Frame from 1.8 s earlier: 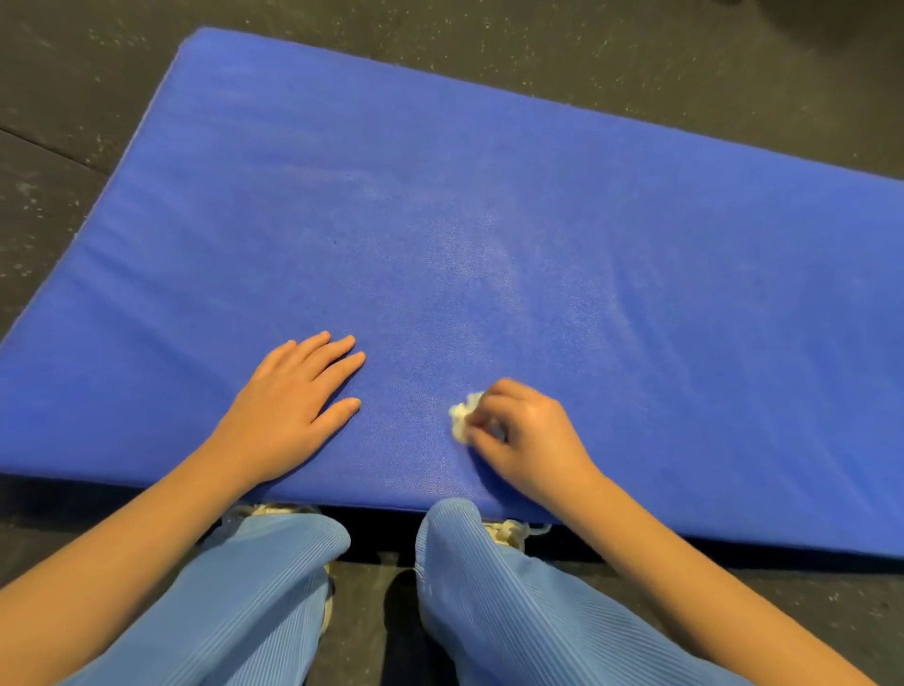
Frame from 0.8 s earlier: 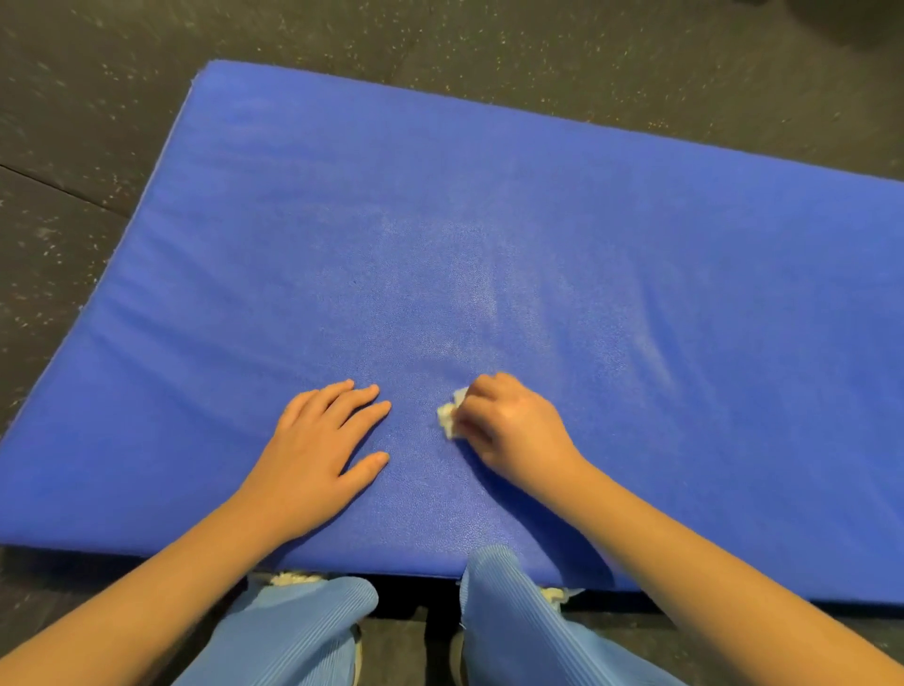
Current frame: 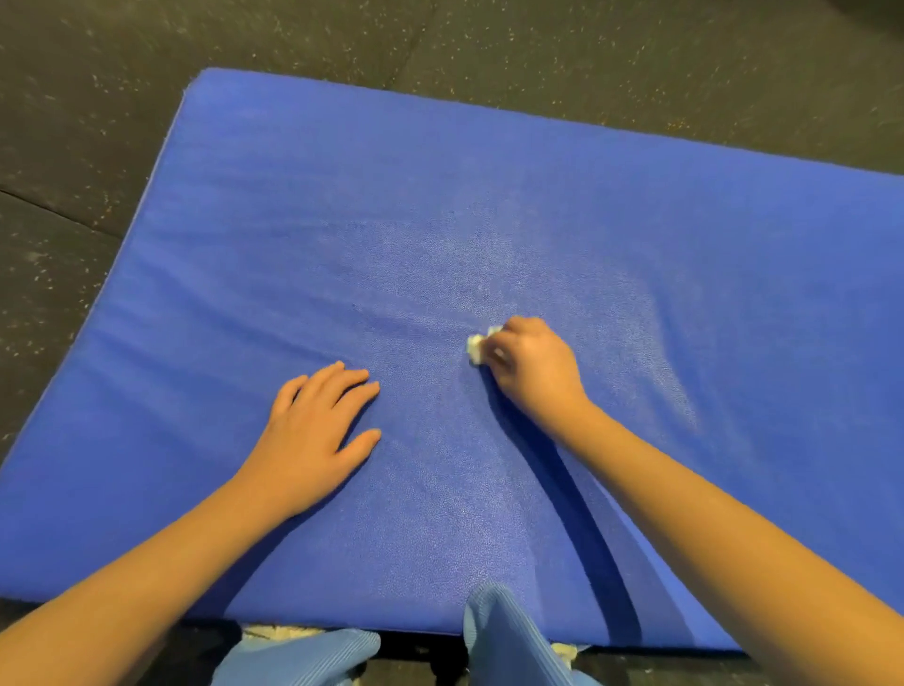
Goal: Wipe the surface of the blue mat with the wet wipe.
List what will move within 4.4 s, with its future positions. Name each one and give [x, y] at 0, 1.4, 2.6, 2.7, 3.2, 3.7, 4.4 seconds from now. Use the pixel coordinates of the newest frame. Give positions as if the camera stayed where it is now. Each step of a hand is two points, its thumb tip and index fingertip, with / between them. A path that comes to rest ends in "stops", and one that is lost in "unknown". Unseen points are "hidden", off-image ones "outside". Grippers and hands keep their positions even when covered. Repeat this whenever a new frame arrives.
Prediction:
crumpled white wet wipe: [480, 345] [471, 248] [503, 121] [466, 116] [401, 130] [459, 161] [457, 239]
left hand: [375, 431]/[368, 390] [398, 283]/[385, 249] [381, 293]/[378, 261] [380, 295]/[378, 262] [378, 296]/[376, 262] [383, 303]/[375, 269] [383, 331]/[361, 307]
right hand: [484, 347]/[494, 355] [474, 258]/[493, 265] [516, 118]/[524, 133] [472, 123]/[476, 131] [411, 136]/[421, 137] [475, 162]/[470, 169] [464, 248]/[468, 257]

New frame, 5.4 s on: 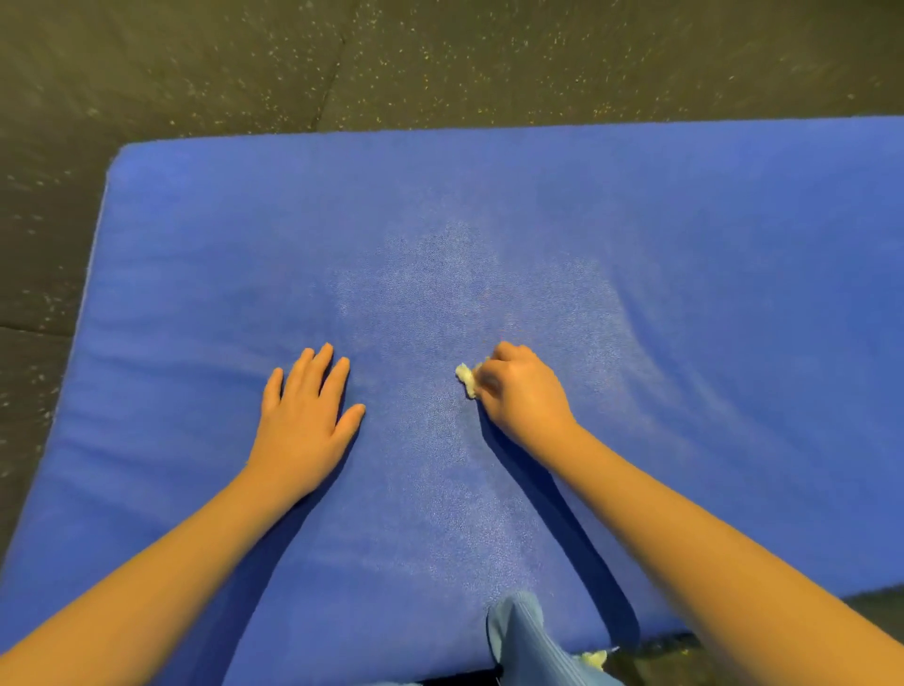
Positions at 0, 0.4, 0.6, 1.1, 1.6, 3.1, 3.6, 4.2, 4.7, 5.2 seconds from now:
crumpled white wet wipe: [468, 379] [460, 463] [477, 484] [457, 541] [410, 616] [409, 656] [390, 643] [326, 644] [344, 563] [290, 590]
blue padded gym mat: [544, 332] [544, 332] [544, 332] [544, 332] [544, 332] [568, 375] [572, 385] [526, 380] stops
left hand: [359, 403]/[338, 366] [359, 462]/[341, 407] [354, 496]/[340, 428] [349, 528]/[346, 443] [344, 532]/[344, 444] outside/[229, 621] outside/[227, 623] [201, 626]/[238, 535] [206, 616]/[240, 532] [214, 614]/[240, 543]
right hand: [463, 371]/[486, 393] [456, 459]/[468, 473] [473, 479]/[486, 489] [457, 544]/[462, 543] [419, 625]/[421, 620] outside [371, 656]/[386, 626] [325, 633]/[341, 609] [348, 558]/[372, 582] [304, 611]/[311, 613]

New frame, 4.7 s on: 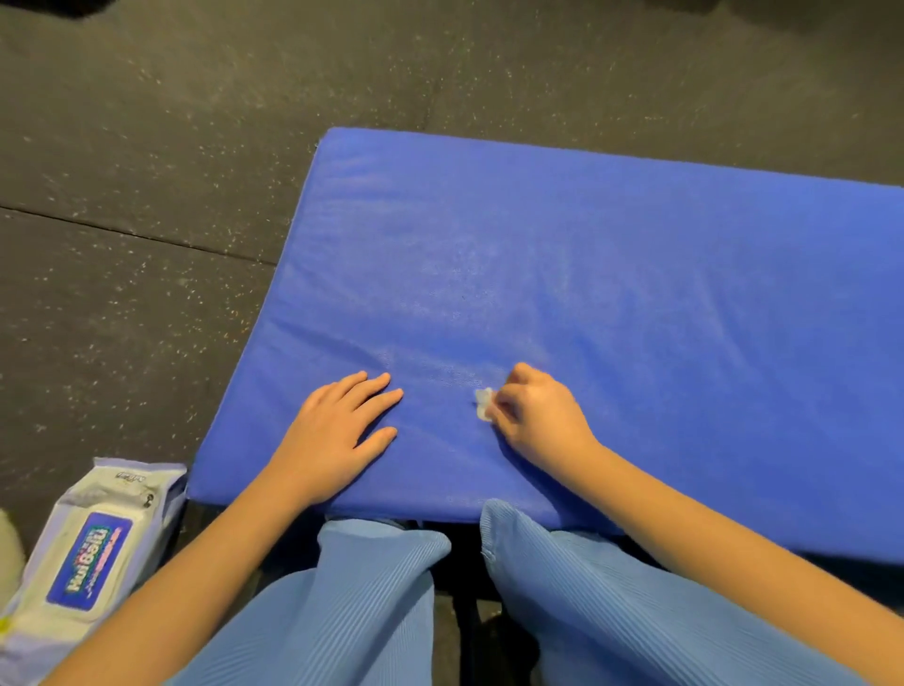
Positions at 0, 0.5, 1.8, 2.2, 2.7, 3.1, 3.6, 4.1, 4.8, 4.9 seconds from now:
crumpled white wet wipe: [486, 405] [449, 416] [482, 336] [470, 307] [476, 262] [486, 229] [461, 227] [480, 202] [474, 172] [506, 153]
left hand: [391, 426]/[396, 390] [394, 429]/[397, 397] [401, 358]/[391, 333] [402, 357]/[396, 328] [399, 337]/[390, 319] [397, 309]/[387, 286] [401, 301]/[387, 287] [398, 301]/[388, 282] [399, 283]/[384, 276] [399, 286]/[383, 280]
right hand: [490, 399]/[507, 420] [462, 429]/[464, 435] [496, 348]/[498, 351] [483, 317]/[493, 319] [481, 270]/[492, 281] [491, 235]/[498, 241] [469, 238]/[477, 245] [494, 211]/[504, 217] [491, 182]/[498, 190] [523, 161]/[525, 167]

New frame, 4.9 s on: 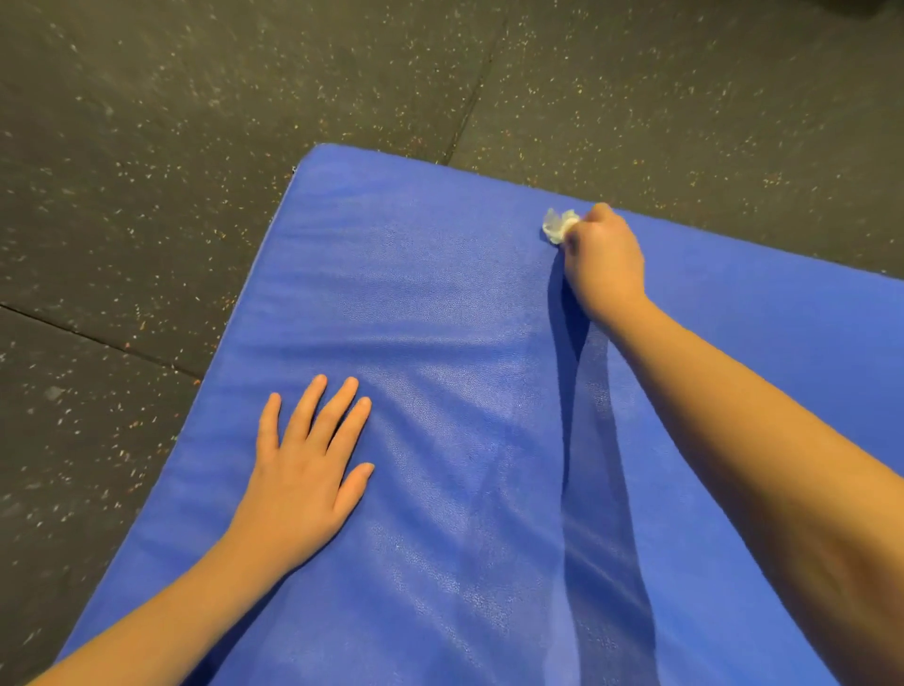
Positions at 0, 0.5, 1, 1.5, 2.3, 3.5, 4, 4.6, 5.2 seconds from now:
crumpled white wet wipe: [559, 226] [522, 185] [443, 277] [483, 319] [458, 482] outside outside outside outside
left hand: [371, 448]/[355, 409] [369, 451]/[356, 410] [368, 450]/[354, 410] [362, 464]/[353, 415] [331, 556]/[332, 469] [276, 659]/[290, 553] [171, 667]/[159, 594] [36, 672]/[81, 648] outside
right hand: [583, 242]/[583, 250] [539, 210]/[537, 208] [458, 291]/[469, 300] [501, 336]/[498, 345] [466, 497]/[472, 513] outside outside outside outside

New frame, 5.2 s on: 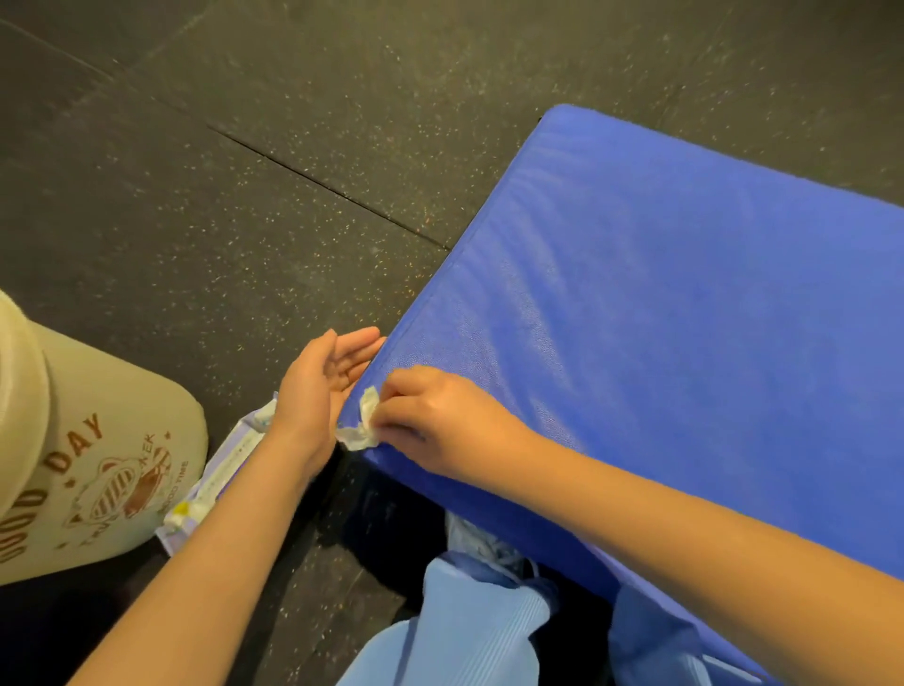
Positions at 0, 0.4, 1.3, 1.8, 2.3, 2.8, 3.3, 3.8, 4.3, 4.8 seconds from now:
crumpled white wet wipe: [362, 423] [373, 396] [478, 370] [521, 282] [522, 220] [482, 250] [511, 284] [527, 206] [531, 159] [598, 110]
blue padded gym mat: [720, 382] [720, 382] [701, 401] [693, 390] [688, 352] [692, 342] [678, 410] [678, 399] [669, 392] [669, 374]
left hand: [335, 334]/[379, 337] [343, 341]/[383, 344] [445, 325]/[443, 310] [467, 282]/[446, 292] [470, 272]/[438, 280] [466, 280]/[439, 288] [492, 230]/[488, 248] [503, 222]/[494, 215] [512, 202]/[528, 165] [511, 200]/[527, 170]
right hand: [383, 424]/[392, 432] [400, 388]/[405, 403] [491, 369]/[495, 380] [530, 275]/[539, 296] [530, 228]/[530, 234] [499, 266]/[496, 274] [533, 284]/[523, 283] [544, 209]/[551, 217] [543, 165]/[544, 184] [610, 117]/[603, 125]

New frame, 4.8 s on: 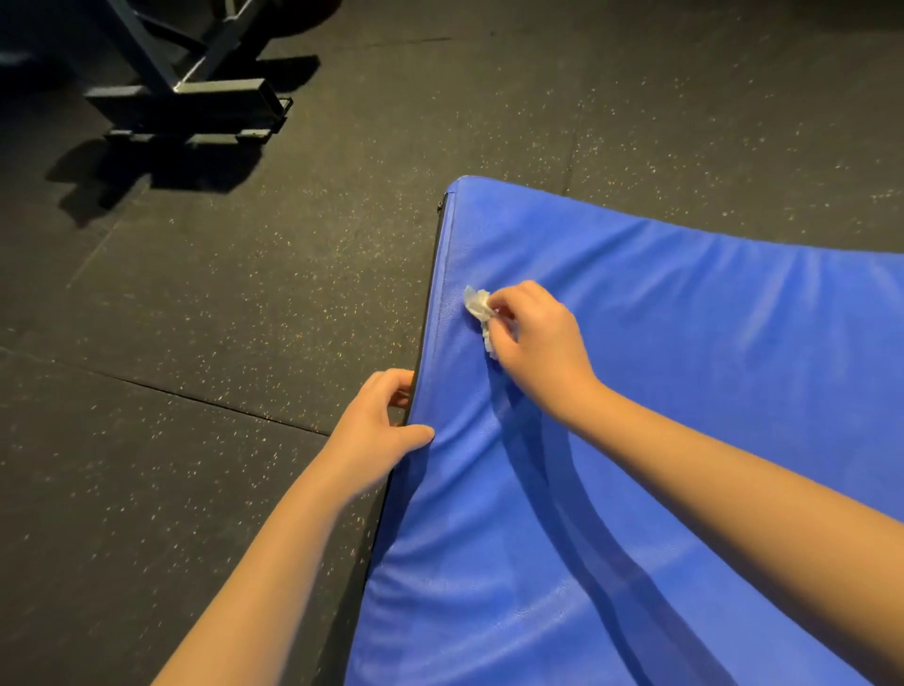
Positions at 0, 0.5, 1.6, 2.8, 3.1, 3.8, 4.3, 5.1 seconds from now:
crumpled white wet wipe: [480, 308] [499, 288] [449, 187] [580, 240] [480, 285] [454, 399] [460, 536] [498, 665]
blue padded gym mat: [671, 516] [689, 502] [682, 494] [695, 498] [685, 506] [696, 463] [732, 560] [732, 560]
left hand: [424, 427]/[429, 390] [454, 373]/[444, 359] [448, 395]/[429, 390] [450, 395]/[432, 388] [444, 396]/[429, 394] [418, 441]/[426, 386] [434, 521]/[423, 465] [443, 614]/[430, 556]
right hand: [495, 315]/[492, 318] [516, 298]/[509, 296] [469, 198]/[464, 207] [591, 255]/[585, 252] [506, 297]/[499, 295] [477, 407]/[473, 406] [472, 545]/[478, 549] [515, 673]/[526, 681]

